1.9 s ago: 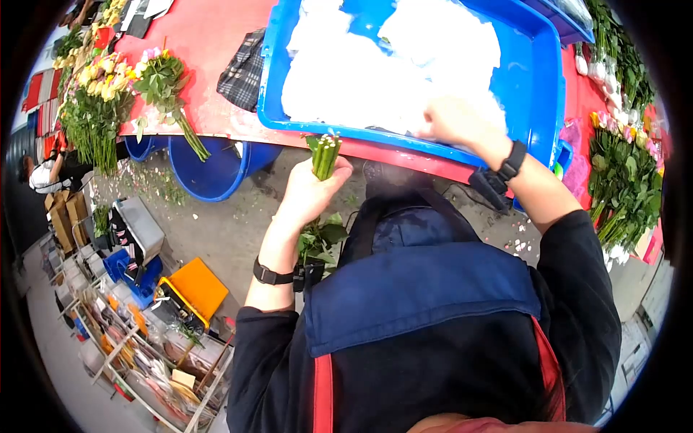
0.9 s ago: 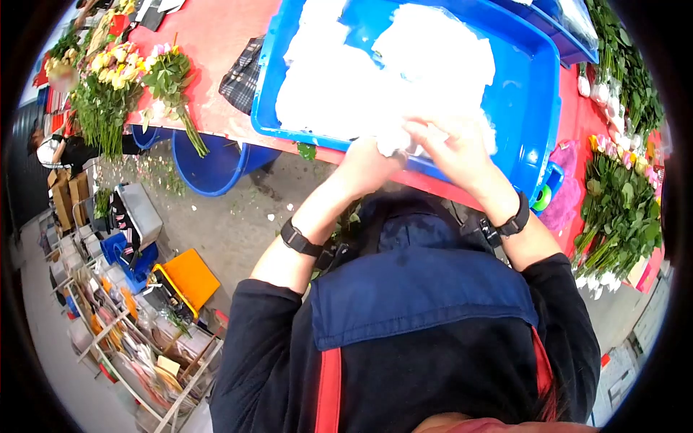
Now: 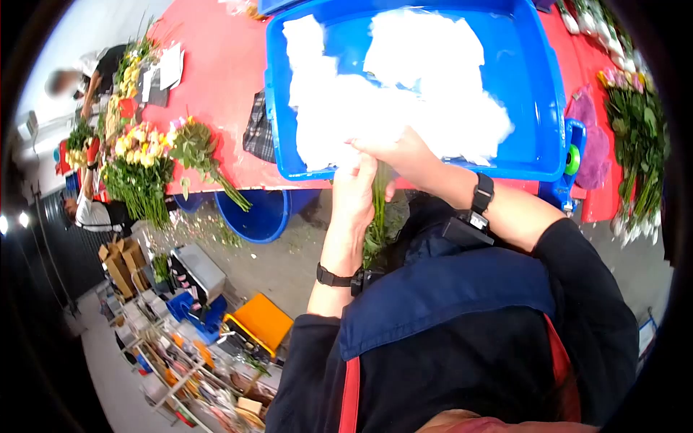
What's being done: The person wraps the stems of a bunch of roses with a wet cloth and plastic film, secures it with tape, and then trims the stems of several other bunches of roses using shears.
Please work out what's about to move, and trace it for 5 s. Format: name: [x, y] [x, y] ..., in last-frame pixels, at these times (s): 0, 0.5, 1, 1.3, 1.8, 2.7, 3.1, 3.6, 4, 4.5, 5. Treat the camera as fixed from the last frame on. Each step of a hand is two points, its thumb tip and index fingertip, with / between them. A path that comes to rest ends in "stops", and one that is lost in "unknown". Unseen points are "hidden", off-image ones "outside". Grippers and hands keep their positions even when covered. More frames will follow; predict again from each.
bunch of pale roses: [377, 225] [349, 223] [366, 209] [373, 208] [375, 209] [383, 220] [386, 220] [384, 217] [384, 211] stops
white wet cloth: [374, 135] [355, 123] [378, 112] [387, 112] [391, 114] [396, 124] [397, 125] [392, 120] [397, 116] [390, 121] [396, 125]
small white wet cloth: hidden [486, 136] [508, 90] [495, 85] [489, 67] [411, 116] hidden hidden hidden hidden hidden
small white wet cloth: hidden hidden hidden hidden hidden hidden hidden [513, 90] [504, 82] [430, 118] [405, 120]
left hand: [367, 150]/[384, 159] [343, 138]/[370, 147] [363, 124]/[383, 136] [374, 124]/[393, 138] [376, 126]/[394, 139] [380, 136]/[400, 144] [381, 135]/[405, 148] [379, 130]/[403, 142] [387, 128]/[405, 135] [384, 129]/[398, 140] [389, 124]/[408, 150]
right hand: [356, 144]/[355, 148] [483, 124]/[492, 121] [519, 78]/[523, 80] [506, 75]/[509, 72] [496, 63]/[492, 58] [412, 134]/[408, 100] [430, 133]/[429, 95] [523, 73]/[525, 75] [503, 71]/[505, 65] [431, 122]/[427, 98] [395, 140]/[388, 86]

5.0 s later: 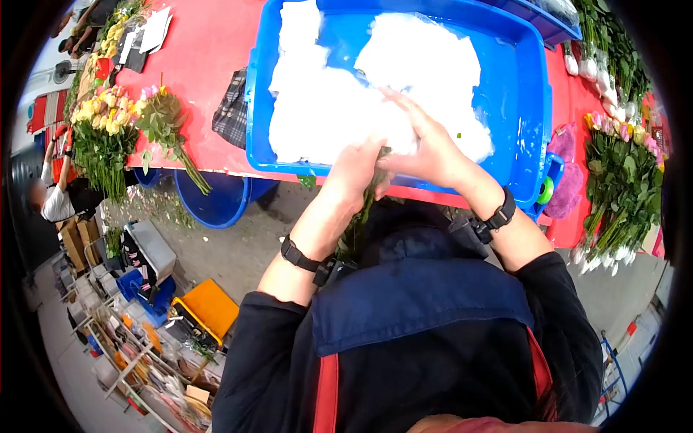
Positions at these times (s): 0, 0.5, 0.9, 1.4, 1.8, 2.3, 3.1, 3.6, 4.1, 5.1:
bunch of pale roses: [361, 219] [357, 224] [324, 223] [318, 217] [306, 217] [291, 229] [239, 254] [277, 238] [326, 270] [430, 281]
white wet cloth: [384, 132] [359, 129] [339, 128] [334, 127] [319, 129] [308, 140] [289, 148] [277, 153] [401, 197] [528, 253]
small white wet cloth: [398, 130] [390, 148] hidden hidden hidden hidden hidden hidden hidden hidden
clear plastic film: hidden hidden hidden hidden [397, 89] [374, 131] [300, 180] [286, 175] [367, 204] [523, 254]
left hand: [378, 129]/[392, 159] [377, 142]/[395, 145] [333, 135]/[341, 138] [324, 136]/[340, 140] [313, 137]/[320, 142] [305, 146]/[311, 152] [309, 181]/[300, 175] [271, 154]/[279, 158] [357, 216]/[360, 206] [503, 270]/[494, 260]
right hand: [384, 148]/[388, 91] [376, 135]/[364, 139] [364, 155]/[360, 150] [342, 163]/[320, 123] [391, 88]/[402, 81] [385, 130]/[386, 131] [300, 186]/[298, 182] [288, 214]/[285, 211] [363, 254]/[373, 250] [543, 247]/[542, 239]

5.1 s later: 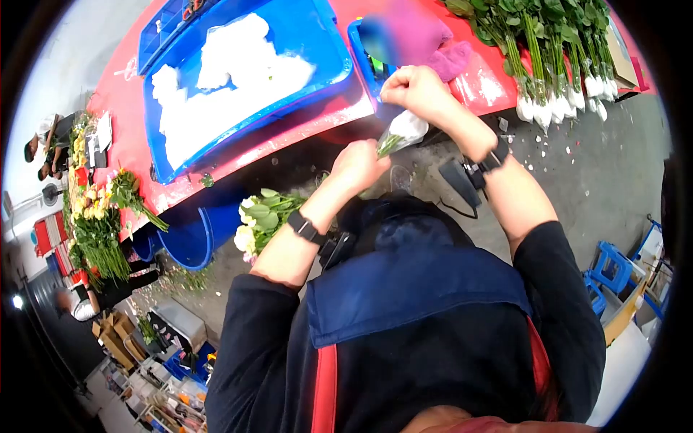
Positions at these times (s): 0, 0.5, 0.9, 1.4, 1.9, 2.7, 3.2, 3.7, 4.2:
bunch of pale roses: [290, 206] [320, 205] [275, 207] [260, 238] [263, 196] [601, 17] hidden hidden hidden
bunch of pink and yellow roses: [131, 195] [131, 195] [131, 195] [131, 195] [131, 195] [131, 195] [131, 195] [128, 196] [118, 206]
white wet cloth: [409, 126] [457, 137] [371, 79] [395, 154] [411, 106] hidden hidden hidden hidden
clear plastic film: [404, 130] [449, 143] [366, 86] [390, 160] [406, 109] [615, 83] hidden hidden hidden
strip of clear tape: [381, 106] [406, 129] [365, 135] [350, 156] hidden hidden hidden hidden hidden
left hand: [386, 160]/[373, 156] [431, 180]/[416, 184] [355, 127]/[335, 130] [359, 195]/[345, 195] [370, 145]/[354, 140] [467, 87]/[492, 67] [159, 194]/[157, 195] [148, 210]/[149, 223] [131, 197]/[138, 191]
right hand: [385, 95]/[386, 91] [408, 114]/[404, 91] [382, 155]/[383, 156] [364, 135]/[335, 123] [393, 145]/[381, 143] [605, 79]/[610, 81] [585, 73]/[586, 69] [380, 16]/[381, 7] [135, 220]/[137, 204]

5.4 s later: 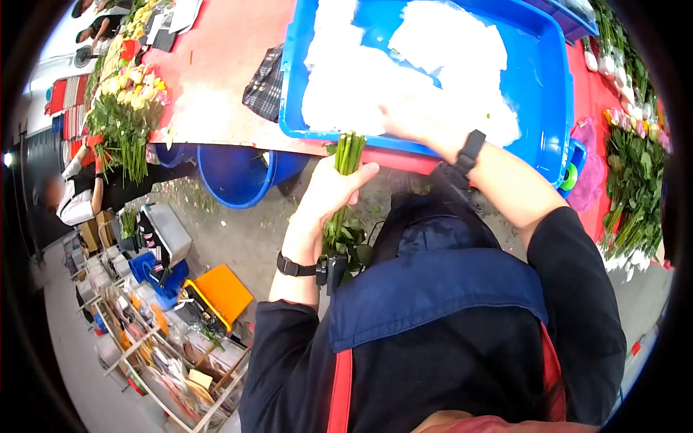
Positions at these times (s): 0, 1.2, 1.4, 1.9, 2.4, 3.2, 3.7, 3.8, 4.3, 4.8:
bunch of pink and yellow roses: [340, 222] [387, 203] [381, 197] [386, 186] [380, 190] [393, 186] [394, 180] [399, 181] stops
white wet cloth: [374, 114] [410, 122] [397, 115] [407, 110] [396, 110] [420, 110] [421, 98] [422, 101] [425, 95] [416, 88]
small white wet cloth: hidden hidden hidden hidden [480, 144] [515, 83] [502, 97] [449, 100] [436, 95] hidden
left hand: [376, 167]/[366, 173] [394, 120]/[422, 141] [381, 114]/[401, 143] [391, 106]/[409, 135] [381, 110]/[401, 126] [404, 110]/[419, 133] [406, 106]/[428, 121] [415, 104]/[428, 119] [409, 95]/[438, 124] [413, 111]/[424, 121]
right hand: [378, 117]/[387, 111] [407, 139]/[390, 130] [472, 87]/[469, 75] [519, 85]/[513, 85] [484, 148]/[492, 148] [524, 69]/[528, 71] [494, 95]/[491, 77] [455, 116]/[450, 100] [427, 111]/[418, 85] [403, 95]/[393, 100]

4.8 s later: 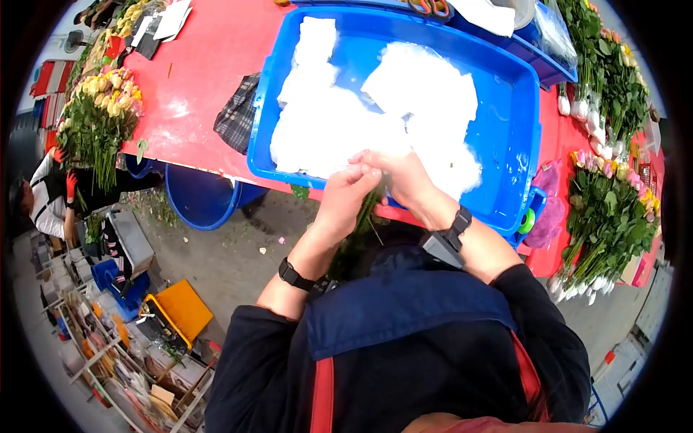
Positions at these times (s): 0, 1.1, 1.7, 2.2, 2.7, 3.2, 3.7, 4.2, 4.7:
bunch of pink and yellow roses: [357, 236] [292, 237] [264, 267] [229, 272] [249, 258] [296, 262] [417, 307] [443, 304] [462, 353]
white wet cloth: [381, 146] [311, 147] [281, 179] [295, 190] [257, 162] [344, 153] [480, 234] [527, 273] [540, 311]
clear plastic film: hidden [359, 164] [350, 172] [302, 190] [268, 184] [336, 183] [475, 240] [521, 275] [534, 313]
left hand: [375, 169]/[385, 178] [305, 162]/[316, 165] [271, 193]/[281, 190] [288, 209]/[292, 196] [246, 175]/[255, 172] [327, 218]/[331, 202] [468, 260]/[458, 258] [505, 294]/[495, 287] [515, 329]/[508, 324]
right hand: [368, 154]/[357, 155] [357, 172]/[367, 147] [353, 160]/[356, 161] [309, 172]/[310, 175] [264, 238]/[269, 224] [345, 236]/[353, 215] [458, 286]/[461, 280] [512, 315]/[511, 313] [519, 297]/[521, 295]

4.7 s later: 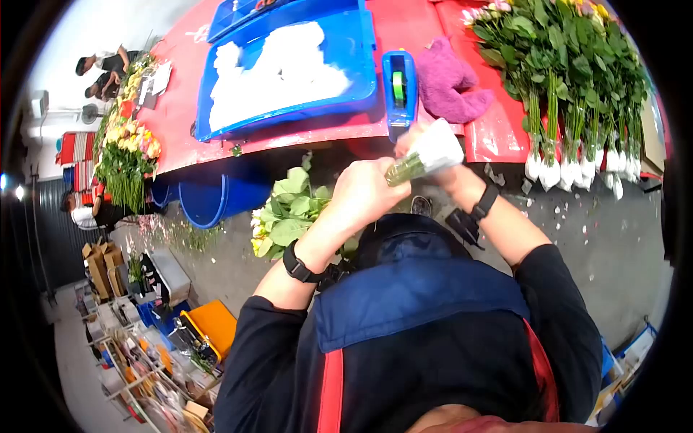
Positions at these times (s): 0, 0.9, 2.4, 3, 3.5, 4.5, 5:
bunch of pink and yellow roses: [309, 208] [268, 307] [634, 86] hidden hidden hidden hidden
white wet cloth: [437, 146] [346, 253] hidden hidden hidden hidden hidden
clear plastic film: [429, 152] [345, 262] hidden hidden hidden hidden hidden
left hand: [404, 179]/[390, 177] [323, 290]/[320, 285] [518, 237]/[537, 207] [349, 354]/[346, 355] [211, 327]/[210, 326] [152, 288]/[153, 288] [118, 201]/[119, 199]
right hand: [412, 151]/[402, 141] [363, 241]/[354, 236] [621, 151]/[624, 157] outside [123, 382]/[133, 376] [83, 268]/[87, 269] [122, 203]/[124, 203]

